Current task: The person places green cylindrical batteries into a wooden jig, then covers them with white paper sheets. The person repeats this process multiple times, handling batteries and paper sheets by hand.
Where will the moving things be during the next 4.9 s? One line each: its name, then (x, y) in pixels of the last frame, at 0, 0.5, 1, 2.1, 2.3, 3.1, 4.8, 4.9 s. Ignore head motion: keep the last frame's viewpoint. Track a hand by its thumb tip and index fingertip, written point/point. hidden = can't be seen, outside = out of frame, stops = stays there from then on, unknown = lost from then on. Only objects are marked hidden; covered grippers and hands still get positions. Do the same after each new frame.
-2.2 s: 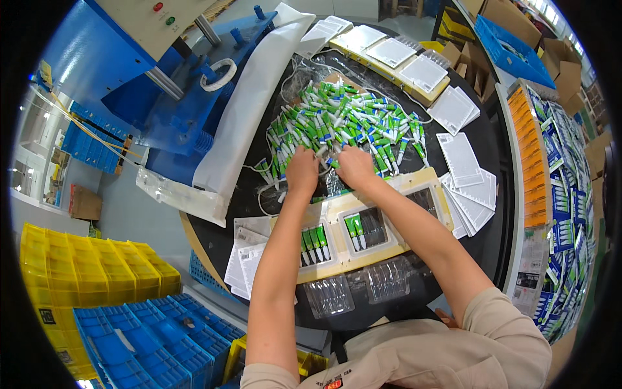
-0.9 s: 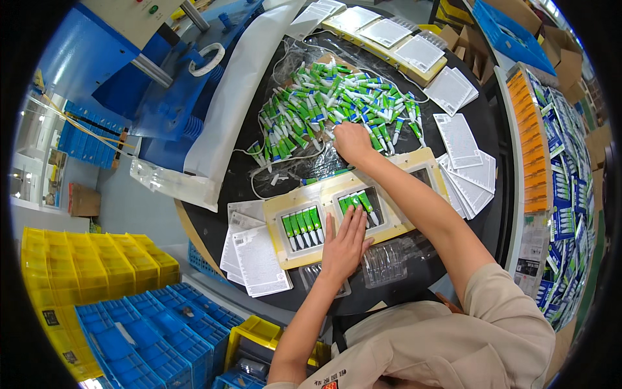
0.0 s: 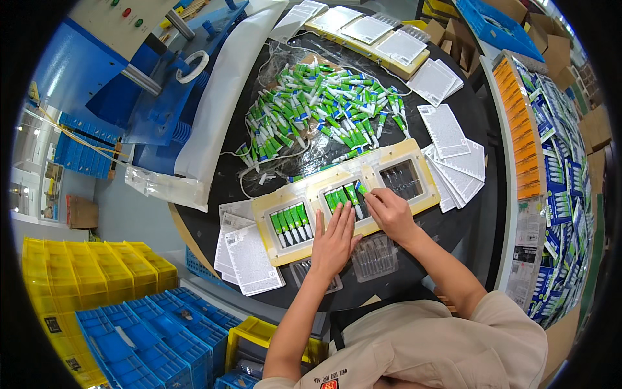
left hand: (359, 236)/(352, 210) (360, 236)/(353, 210) (361, 236)/(355, 210) (362, 234)/(361, 210) (360, 236)/(360, 210) (333, 150)/(335, 139) (355, 159)/(357, 146) (339, 145)/(343, 135)
right hand: (370, 202)/(368, 194) (371, 214)/(366, 202) (363, 209)/(363, 189) (376, 207)/(370, 190) (363, 210)/(361, 192) (362, 139)/(375, 136) (384, 133)/(380, 129) (377, 129)/(375, 126)

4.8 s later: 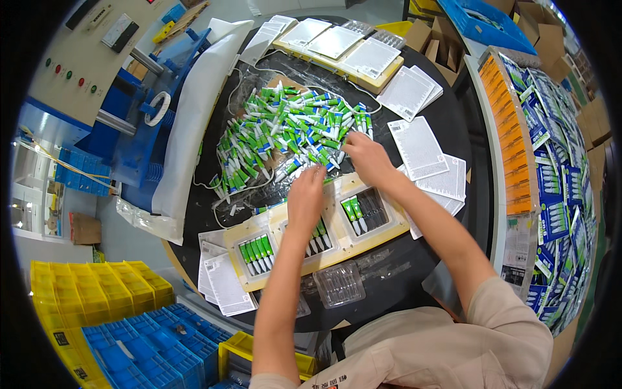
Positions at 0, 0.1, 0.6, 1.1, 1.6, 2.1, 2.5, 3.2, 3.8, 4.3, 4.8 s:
green and white tube: hidden hidden (369, 147) (369, 147) (368, 145) (382, 200) (375, 197) (372, 192) hidden hidden hidden
white backing card: (418, 148) (418, 148) (418, 148) (418, 148) (418, 148) (418, 148) (418, 148) (412, 140) (370, 215) stops
white backing card: (447, 179) (447, 179) (447, 179) (447, 179) (447, 179) (447, 179) (447, 179) (447, 179) (447, 179) (447, 179) (431, 166)
left hand: (321, 186)/(323, 172) (308, 170)/(312, 160) (348, 216)/(346, 202) (370, 227)/(365, 210) (378, 241)/(371, 213) (380, 240)/(373, 212) (379, 240)/(372, 210) (386, 233)/(379, 201) (251, 279)/(238, 269) (247, 296)/(227, 282) (247, 306)/(234, 282)
right hand: (352, 155)/(347, 153) (346, 150)/(344, 148) (385, 216)/(385, 208) (375, 220)/(375, 211) (370, 153)/(380, 151) (391, 216)/(389, 206) (384, 211)/(382, 198) (426, 167)/(415, 152) (385, 245)/(376, 229) (389, 243)/(374, 229) (454, 189)/(436, 165)

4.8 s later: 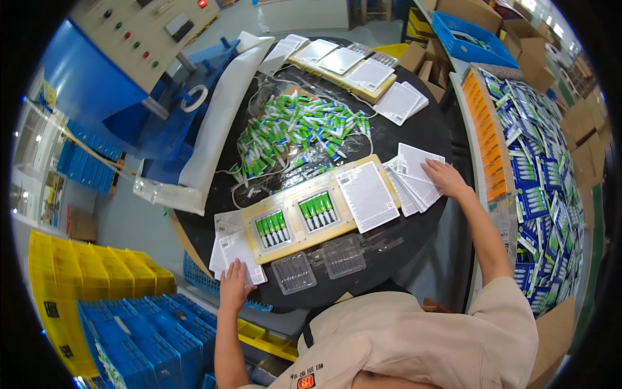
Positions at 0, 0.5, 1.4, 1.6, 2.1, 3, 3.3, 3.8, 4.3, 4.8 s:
round black turntable: (321, 160) (321, 160) (321, 160) (321, 160) (321, 160) (321, 160) (321, 160) (313, 157) (306, 160) (304, 159)
white backing card: (419, 162) (416, 164) (321, 212) (321, 214) (323, 214) (318, 213) (318, 213) (318, 213) hidden hidden
white backing card: (239, 257) (225, 244) (278, 227) (278, 229) (277, 230) (274, 230) (274, 230) (274, 230) hidden hidden
sealed blister pack: (316, 52) (316, 52) (316, 52) (316, 52) (316, 52) (316, 52) (316, 52) (316, 52) (346, 210) (336, 205)
sealed blister pack: (341, 60) (341, 60) (341, 60) (341, 60) (341, 60) (341, 60) (341, 60) (341, 60) (341, 60) (339, 220)
left hand: (253, 289)/(242, 264) (230, 277)/(225, 262) (289, 262)/(287, 245) (289, 262)/(287, 246) (298, 231)/(279, 209) (227, 279)/(231, 270) (255, 307)/(261, 304) (276, 311)/(289, 303) (248, 295)/(258, 284) (200, 262)/(211, 255)
right hand: (439, 183)/(424, 163) (448, 175)/(438, 166) (336, 242)/(324, 235) (334, 245)/(321, 236) (311, 233)/(307, 202) (439, 147)/(446, 145) (447, 168)/(443, 169) (419, 254)/(417, 252) (358, 243)/(344, 229) (344, 246)/(330, 230)

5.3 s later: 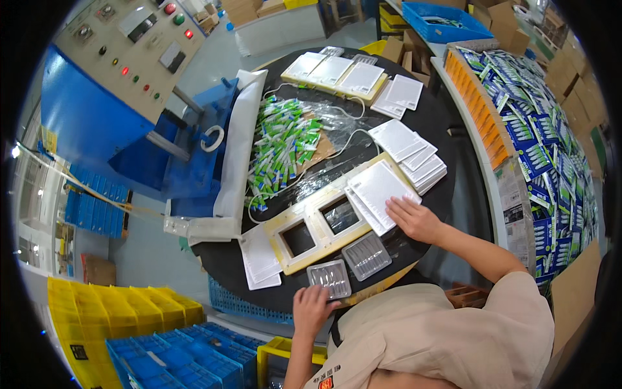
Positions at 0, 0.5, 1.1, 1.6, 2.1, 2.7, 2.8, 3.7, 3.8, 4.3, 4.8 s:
sealed blister pack: (383, 194) (401, 146) hidden hidden hidden hidden hidden hidden hidden hidden hidden
sealed blister pack: (375, 206) (399, 147) hidden hidden hidden hidden hidden hidden hidden hidden hidden
sealed blister pack: (391, 190) (401, 146) hidden hidden hidden hidden hidden hidden hidden hidden hidden
clear plastic blister tray: (328, 279) (338, 277) (328, 278) (327, 278) (293, 246) (294, 238) stops
clear plastic blister tray: (366, 256) (366, 256) (361, 255) (358, 254) (357, 235) (337, 214) stops
clear plastic blister tray: hidden hidden hidden hidden (368, 255) (368, 255) (368, 255) (367, 253) (366, 255) (365, 256) (379, 190)
left hand: (329, 301)/(321, 291) (325, 300)/(326, 294) (328, 302)/(330, 297) (323, 293)/(322, 291) (303, 272)/(302, 266) (304, 252)/(300, 248) (308, 253)/(303, 250) (297, 237)/(298, 238) (298, 247)/(296, 245) (364, 294)/(368, 279) (369, 280)/(363, 266)
right hand: (398, 221)/(387, 207) (441, 144)/(438, 144) (375, 282)/(372, 267) (369, 272)/(364, 269) (375, 250)/(372, 247) (345, 232)/(344, 229) (346, 232)/(344, 228) (383, 272)/(382, 269) (380, 273)/(380, 271) (375, 261)/(376, 257) (386, 214)/(386, 204)

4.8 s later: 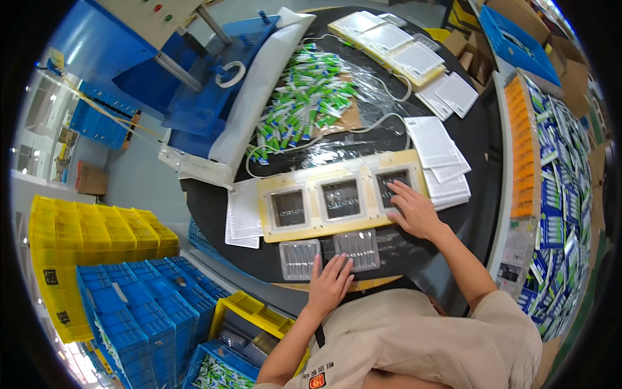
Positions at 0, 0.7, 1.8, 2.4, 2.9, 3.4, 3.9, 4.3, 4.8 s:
green and white tube: hidden hidden hidden (316, 148) (298, 202) stops
green and white tube: hidden hidden hidden hidden hidden hidden (298, 129) (299, 166) (300, 196)
left hand: (348, 274)/(348, 258) (282, 146)/(271, 143) (282, 215)/(277, 209) (281, 141)/(275, 137) (294, 218)/(295, 203) (303, 228)/(296, 209) (310, 235)/(302, 212) (304, 232)/(295, 211) (303, 232)/(295, 212)
right hand: (392, 214)/(396, 204) (291, 134)/(305, 135) (290, 204)/(290, 198) (319, 150)/(322, 145) (308, 219)/(304, 209) (307, 180)/(308, 171) (312, 127)/(308, 123) (322, 176)/(318, 164) (315, 210)/(313, 201)

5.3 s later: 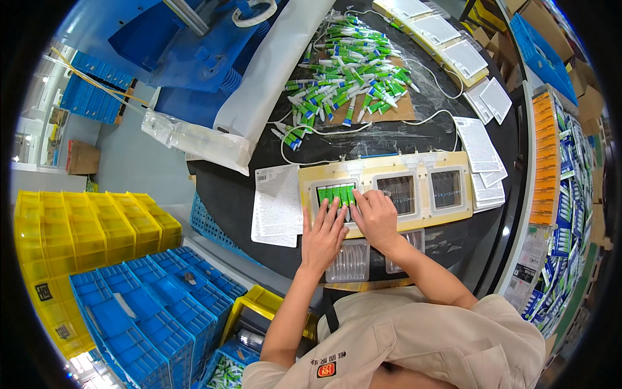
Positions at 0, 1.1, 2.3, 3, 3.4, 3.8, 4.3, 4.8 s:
green and white tube: hidden (375, 186) (397, 189) stops
green and white tube: hidden (423, 190) (405, 188) stops
green and white tube: hidden hidden (387, 96) (406, 189) (395, 188) stops
green and white tube: hidden hidden hidden (425, 116) (425, 116) (416, 123) (426, 196) (417, 191)
left hand: (347, 229)/(344, 206) (357, 182)/(359, 174) (378, 124)/(374, 115) (389, 204)/(399, 193) (382, 210)/(391, 196) (392, 227)/(399, 205) (388, 223)/(385, 192) (387, 224)/(385, 194)
right hand: (354, 207)/(355, 197) (417, 194)/(411, 179) (394, 100)/(400, 102) (419, 208)/(418, 197) (400, 215)/(403, 200) (420, 119)/(416, 114) (419, 207)/(420, 197) (406, 204)/(411, 192)

